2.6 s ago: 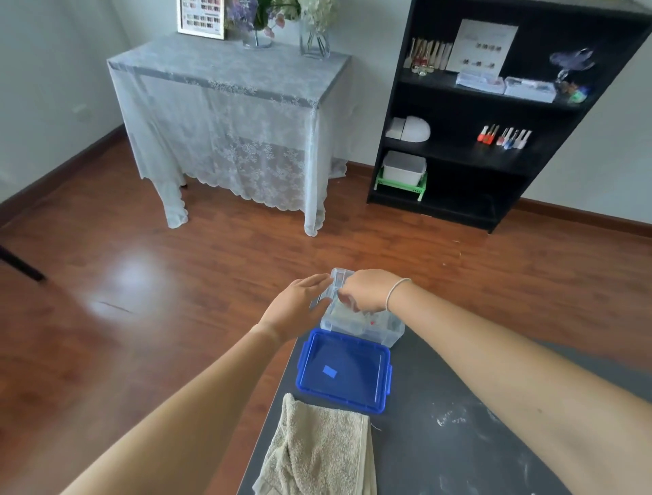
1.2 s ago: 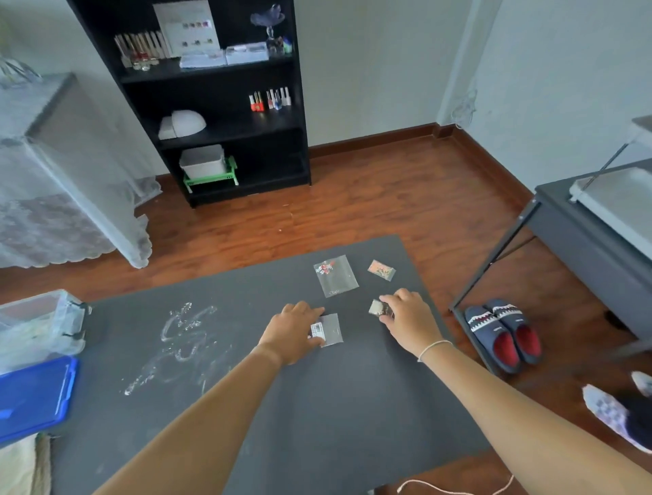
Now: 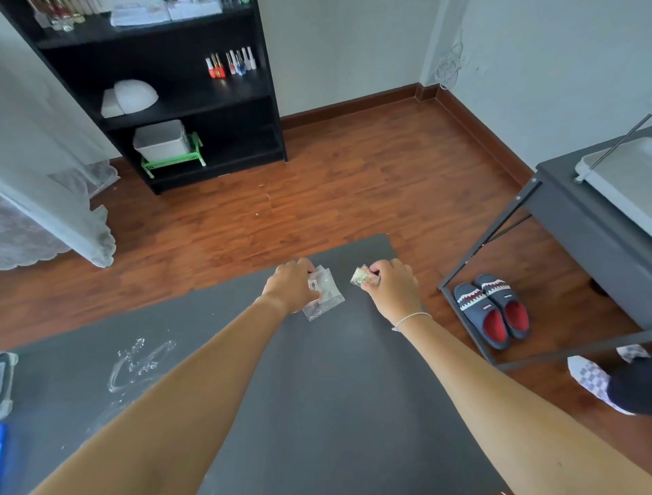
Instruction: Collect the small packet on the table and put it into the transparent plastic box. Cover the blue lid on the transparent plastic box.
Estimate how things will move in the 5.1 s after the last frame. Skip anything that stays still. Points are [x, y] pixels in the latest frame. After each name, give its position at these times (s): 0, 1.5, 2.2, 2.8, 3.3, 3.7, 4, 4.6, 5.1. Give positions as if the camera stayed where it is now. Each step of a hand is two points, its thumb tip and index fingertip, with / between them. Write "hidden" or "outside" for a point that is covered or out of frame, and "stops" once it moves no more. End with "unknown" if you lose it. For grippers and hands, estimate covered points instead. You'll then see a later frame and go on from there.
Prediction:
clear packet with white label: [318, 281] outside hidden hidden hidden hidden hidden hidden hidden
small whitish packet: [361, 277] outside hidden hidden hidden hidden hidden hidden hidden
clear packet with red pieces: [325, 296] outside hidden hidden hidden hidden hidden hidden hidden
small orange packet: [371, 278] outside hidden hidden hidden hidden hidden hidden hidden
blue plastic lid: [2, 447] [2, 447] [2, 447] outside outside outside outside outside outside
transparent plastic box: [6, 383] [6, 383] [6, 383] [6, 383] [6, 383] outside outside outside outside
left hand: [317, 294]/[309, 272] outside outside outside outside outside outside outside outside
right hand: [367, 282]/[374, 270] outside outside outside outside outside outside outside outside

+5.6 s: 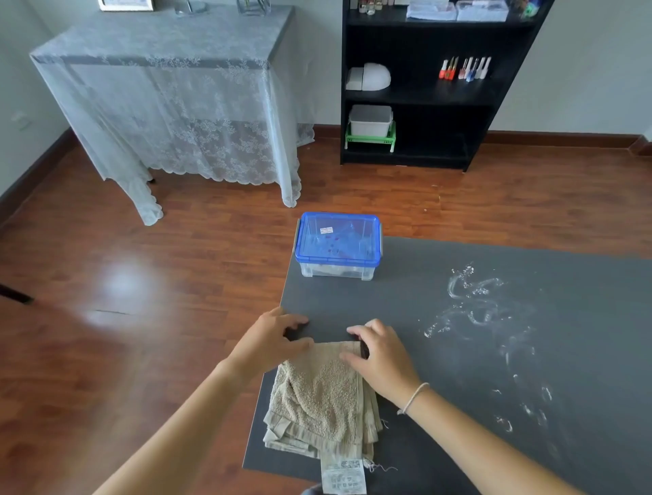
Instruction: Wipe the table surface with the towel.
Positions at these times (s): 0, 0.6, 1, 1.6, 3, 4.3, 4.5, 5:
beige folded towel: [322, 400] [450, 353] [471, 340] [549, 289] [469, 373] outside outside [638, 306]
left hand: [308, 340]/[307, 319] [420, 299]/[425, 290] [371, 334]/[362, 311] [350, 336]/[347, 313] [280, 399]/[281, 364] [458, 375]/[458, 343] [500, 367]/[496, 334] [489, 329]/[475, 298]
right hand: [341, 350]/[347, 329] [491, 320]/[496, 315] [447, 345]/[435, 312] [509, 277]/[508, 257] [432, 353]/[443, 323] outside/[636, 456] outside [595, 294]/[588, 269]

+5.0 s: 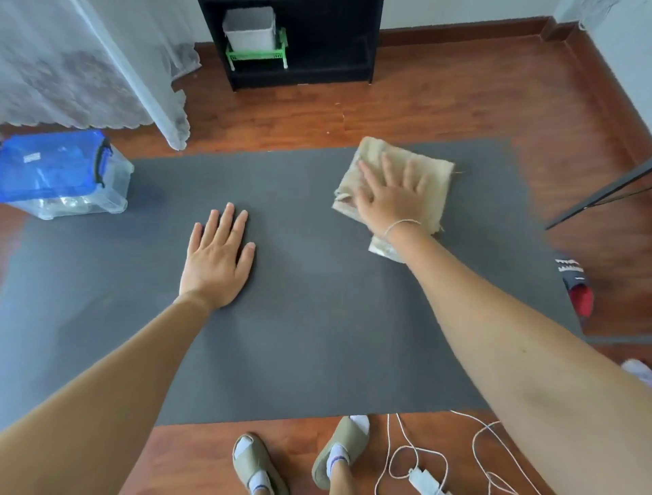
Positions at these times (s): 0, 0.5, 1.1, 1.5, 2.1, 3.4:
beige folded towel: [394, 192] [286, 173] [406, 169] [389, 281] [552, 341] [63, 347]
left hand: [247, 242]/[240, 212] [244, 243]/[227, 212] [240, 244]/[217, 213] [263, 255]/[257, 222] [317, 276]/[311, 239] [22, 328]/[28, 289]
right hand: [360, 186]/[362, 160] [261, 178]/[246, 159] [385, 152]/[381, 132] [370, 301]/[350, 274] [522, 335]/[551, 296] [77, 317]/[89, 280]

